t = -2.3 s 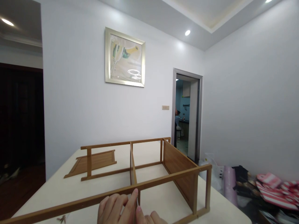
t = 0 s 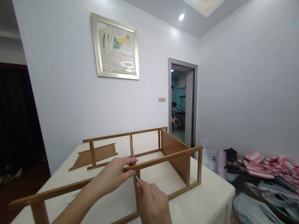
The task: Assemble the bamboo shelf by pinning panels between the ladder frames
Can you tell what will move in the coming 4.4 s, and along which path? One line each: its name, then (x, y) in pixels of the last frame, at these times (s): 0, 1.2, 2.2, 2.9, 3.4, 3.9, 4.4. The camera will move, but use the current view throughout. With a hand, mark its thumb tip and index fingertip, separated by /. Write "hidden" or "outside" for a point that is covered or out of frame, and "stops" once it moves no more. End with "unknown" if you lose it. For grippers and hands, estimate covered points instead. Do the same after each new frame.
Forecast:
silver hex key: (138, 179) (137, 173) (137, 174) (137, 176) stops
right hand: (142, 184)/(139, 185) (135, 177)/(133, 182) (136, 180)/(133, 185) (139, 181)/(137, 188) (135, 188)/(136, 194) unknown

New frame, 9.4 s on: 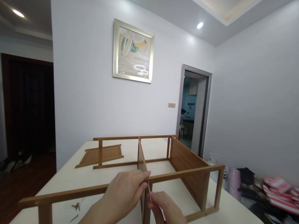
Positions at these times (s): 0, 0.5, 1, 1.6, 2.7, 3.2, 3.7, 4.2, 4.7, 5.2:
bamboo shelf frame assembly: (142, 164) (143, 163) (142, 163) (142, 163) (142, 165) (141, 175) stops
silver hex key: (149, 192) (151, 192) (150, 192) (150, 191) hidden hidden outside outside outside hidden
small dark screw: (74, 218) (74, 218) (74, 218) (74, 218) (74, 218) hidden hidden hidden hidden outside
left hand: (144, 181)/(152, 174) (144, 181)/(151, 174) (144, 181)/(151, 175) (143, 181)/(151, 174) (143, 191)/(149, 176) (78, 216)/(85, 213) (79, 213)/(83, 213) (79, 214)/(85, 217) (88, 214)/(97, 203) outside
right hand: (153, 202)/(148, 197) (153, 200)/(153, 207) unknown

